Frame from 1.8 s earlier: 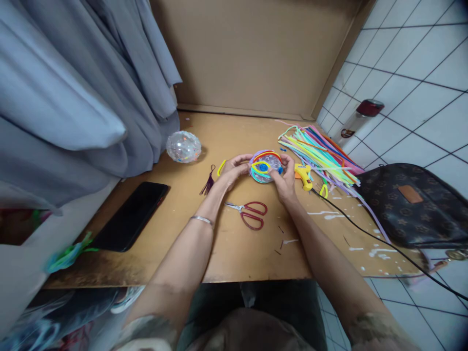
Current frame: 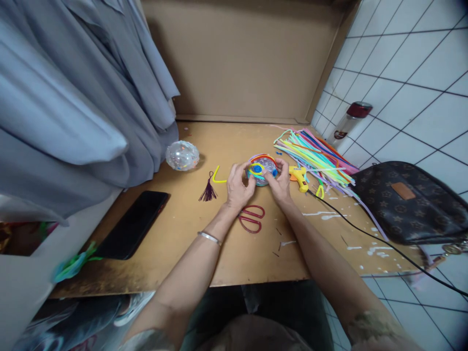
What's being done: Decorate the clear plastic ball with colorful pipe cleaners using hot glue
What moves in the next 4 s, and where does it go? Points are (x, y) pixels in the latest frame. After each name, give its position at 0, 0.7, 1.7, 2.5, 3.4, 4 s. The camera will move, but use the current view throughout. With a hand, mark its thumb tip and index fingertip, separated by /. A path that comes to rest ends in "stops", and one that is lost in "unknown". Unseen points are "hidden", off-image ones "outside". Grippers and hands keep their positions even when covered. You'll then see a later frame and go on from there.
yellow hot glue gun: (299, 175) (299, 175) (297, 173) (289, 164) stops
left hand: (252, 176)/(252, 165) (264, 180)/(259, 163) stops
right hand: (263, 170)/(274, 161) (262, 169)/(273, 160) (289, 175)/(302, 174) (285, 172)/(292, 166) (286, 173)/(289, 169) (287, 174)/(290, 170)

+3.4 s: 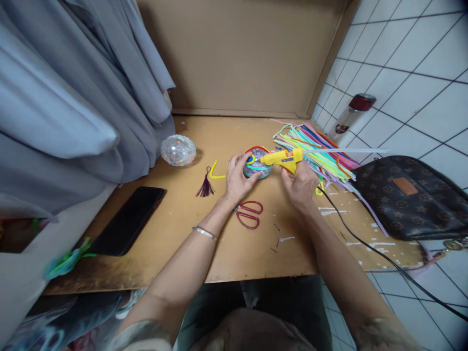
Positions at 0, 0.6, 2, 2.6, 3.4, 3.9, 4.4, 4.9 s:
yellow hot glue gun: (287, 159) (286, 159) (304, 160) (292, 165) (300, 170) stops
left hand: (262, 172)/(252, 153) (262, 173)/(252, 154) (263, 174)/(253, 154) (263, 173)/(256, 154) (260, 172)/(259, 157) (261, 172)/(261, 157) (261, 172)/(257, 152) (248, 162)/(252, 161)
right hand: (285, 168)/(288, 164) (286, 169)/(289, 165) (300, 165)/(303, 168) (285, 163)/(286, 155) (259, 161)/(268, 150) (260, 162)/(269, 150) (263, 163)/(272, 149) (263, 165)/(274, 151)

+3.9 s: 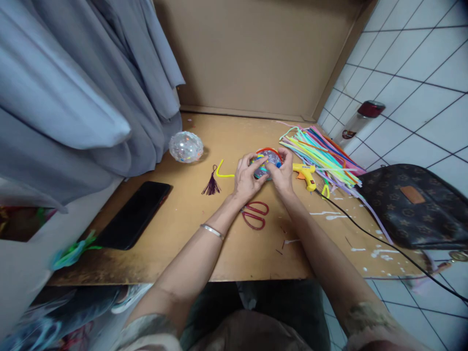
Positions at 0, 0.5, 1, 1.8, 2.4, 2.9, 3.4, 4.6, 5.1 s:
left hand: (268, 174)/(268, 158) (268, 173)/(265, 153) (256, 163)/(260, 162) (255, 159)/(251, 161) (258, 165)/(260, 163) (263, 168)/(267, 163) (263, 166)/(265, 160) (257, 162)/(251, 164) (258, 163)/(252, 165)

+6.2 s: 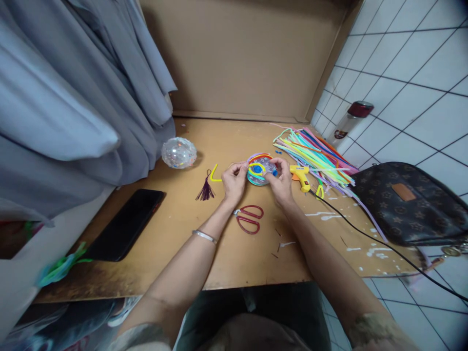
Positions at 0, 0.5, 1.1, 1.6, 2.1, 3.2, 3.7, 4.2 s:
left hand: (248, 163)/(248, 168) (251, 164)/(248, 169) (261, 174)/(250, 168) (261, 174)/(249, 167) (261, 174)/(249, 167) (252, 167)/(245, 168) stops

